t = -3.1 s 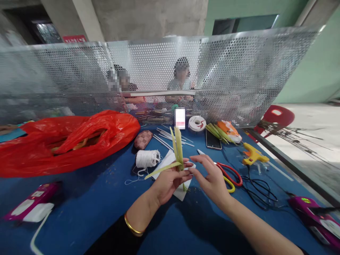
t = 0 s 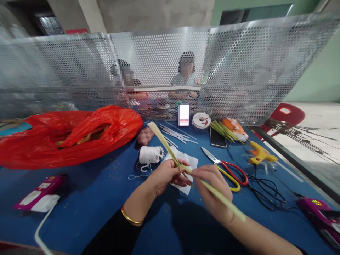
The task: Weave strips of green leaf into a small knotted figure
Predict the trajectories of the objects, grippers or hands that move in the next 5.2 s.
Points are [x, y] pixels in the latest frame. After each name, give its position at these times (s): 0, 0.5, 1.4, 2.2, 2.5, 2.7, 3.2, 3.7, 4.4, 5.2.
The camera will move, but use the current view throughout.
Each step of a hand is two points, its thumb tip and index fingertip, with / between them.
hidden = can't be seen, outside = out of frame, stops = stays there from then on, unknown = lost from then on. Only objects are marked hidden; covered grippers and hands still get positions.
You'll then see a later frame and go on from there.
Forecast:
split green leaf strips: [182, 168] [182, 165] [189, 169] [180, 165] [180, 169] [178, 168] [191, 168] [210, 163] [200, 166] [202, 168]
left hand: [189, 170]/[188, 166] [188, 167]/[188, 167] [197, 176]/[199, 174] [186, 164]/[186, 167] [189, 166]/[189, 170] [188, 165]/[188, 166] [202, 193]/[199, 194] [209, 192]/[214, 186] [202, 174]/[199, 181] [206, 178]/[203, 180]
right hand: [196, 176]/[192, 174] [203, 171]/[199, 170] [199, 163]/[197, 161] [180, 178]/[183, 182] [181, 178]/[182, 190] [178, 185]/[182, 200] [190, 170]/[188, 170] [214, 150]/[214, 152] [207, 155]/[201, 160] [208, 154]/[204, 154]

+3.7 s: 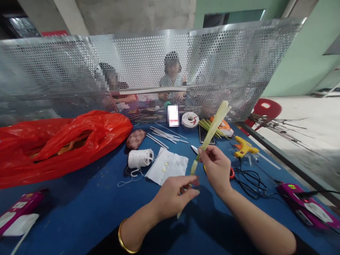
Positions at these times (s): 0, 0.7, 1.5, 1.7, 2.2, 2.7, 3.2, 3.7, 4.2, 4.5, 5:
split green leaf strips: [197, 162] [188, 165] [190, 168] [189, 166] [191, 167] [196, 170] [188, 163] [175, 158] [172, 156] [177, 157] [188, 165]
left hand: [197, 191]/[201, 184] [190, 174]/[188, 181] [193, 177]/[192, 179] [192, 174]/[188, 179] [194, 177]/[188, 182] [195, 181]/[190, 183] [190, 173]/[187, 178] [180, 162]/[176, 166] [174, 158]/[173, 160] [177, 162]/[177, 167] [189, 173]/[184, 177]
right hand: [199, 149]/[200, 151] [193, 154]/[188, 159] [193, 153]/[190, 154] [197, 152]/[190, 154] [203, 147]/[200, 144] [218, 138]/[223, 141] [193, 159]/[192, 154] [193, 157]/[193, 158] [174, 177]/[177, 173] [178, 178]/[185, 175] [196, 152]/[189, 150]

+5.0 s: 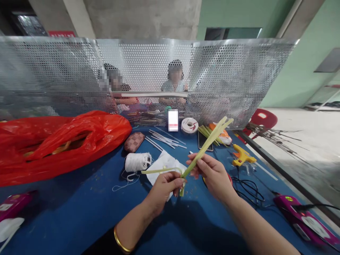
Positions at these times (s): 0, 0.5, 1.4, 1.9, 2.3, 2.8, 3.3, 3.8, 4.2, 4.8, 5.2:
split green leaf strips: [187, 171] [189, 177] [183, 170] [187, 177] [188, 177] [182, 174] [183, 173] [182, 173] [182, 171] [181, 171] [181, 177]
left hand: [188, 179]/[183, 184] [189, 185]/[187, 188] [185, 176]/[184, 178] [190, 186]/[190, 190] [190, 187]/[187, 179] [186, 179]/[183, 181] [183, 182]/[183, 174] [177, 168]/[183, 165] [175, 167]/[178, 172] [176, 169]/[182, 168] [178, 171]/[184, 170]
right hand: [196, 159]/[189, 156] [193, 162]/[191, 160] [190, 165]/[191, 169] [183, 170]/[187, 183] [183, 170]/[193, 181] [181, 175]/[184, 176] [180, 176]/[181, 177] [179, 176]/[178, 177] [183, 169]/[186, 180] [181, 173]/[180, 175] [180, 177]/[179, 181]

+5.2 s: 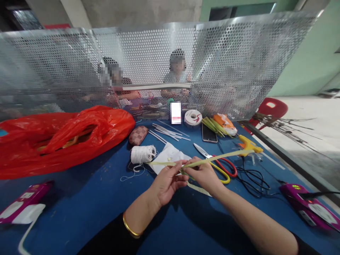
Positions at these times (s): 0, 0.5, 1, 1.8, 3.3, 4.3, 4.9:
split green leaf strips: [184, 167] [186, 165] [186, 168] [172, 159] [176, 180] [172, 171] [175, 173]
left hand: [181, 162]/[187, 161] [186, 162]/[189, 162] [185, 163]/[187, 153] [172, 152]/[177, 152] [184, 165]/[187, 176] [173, 157]/[181, 161] [173, 156]/[181, 161]
right hand: [184, 167]/[183, 171] [187, 156]/[189, 160] [188, 154]/[191, 164] [186, 175]/[185, 177] [178, 193]/[172, 193] [185, 181]/[178, 182] [189, 176]/[189, 171]

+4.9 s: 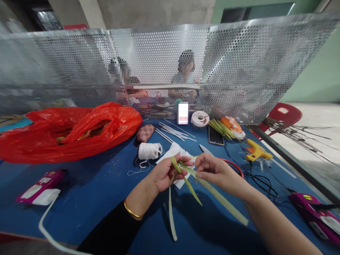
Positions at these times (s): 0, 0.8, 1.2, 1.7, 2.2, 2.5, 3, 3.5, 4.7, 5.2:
split green leaf strips: [182, 171] [183, 169] [183, 169] [182, 168] [184, 169] [190, 173] [187, 173] [186, 169] stops
left hand: [180, 155]/[188, 160] [182, 155]/[191, 160] [183, 156]/[192, 160] [182, 156]/[191, 160] [187, 157]/[194, 163] [191, 160]/[198, 169] [190, 158]/[195, 168] [183, 152]/[195, 161] [183, 152]/[196, 156] [181, 152]/[195, 156]
right hand: [196, 174]/[195, 169] [194, 173]/[188, 174] [187, 182]/[182, 183] [185, 182]/[176, 177] [184, 187]/[177, 184] [199, 164]/[196, 164] [193, 166]/[193, 169] [196, 158]/[198, 163] [202, 154]/[201, 159] [201, 154]/[201, 159]

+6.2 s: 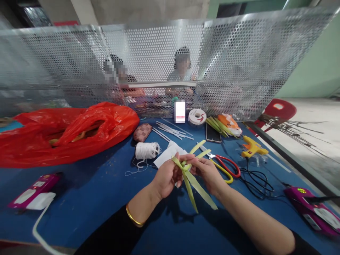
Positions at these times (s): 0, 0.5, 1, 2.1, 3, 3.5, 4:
split green leaf strips: [185, 169] [186, 168] [182, 164] [178, 172] [184, 174] [189, 177] [184, 170]
left hand: [179, 152]/[193, 154] [179, 152]/[193, 159] [172, 149]/[185, 151] [178, 153]/[188, 159] [191, 160]/[198, 176] [196, 169]/[204, 182] [189, 160]/[197, 164]
right hand: [189, 157]/[190, 165] [184, 164]/[185, 166] [189, 173]/[193, 170] [179, 189]/[187, 192] [195, 167]/[191, 172] [190, 160]/[197, 171] [199, 170]/[200, 166]

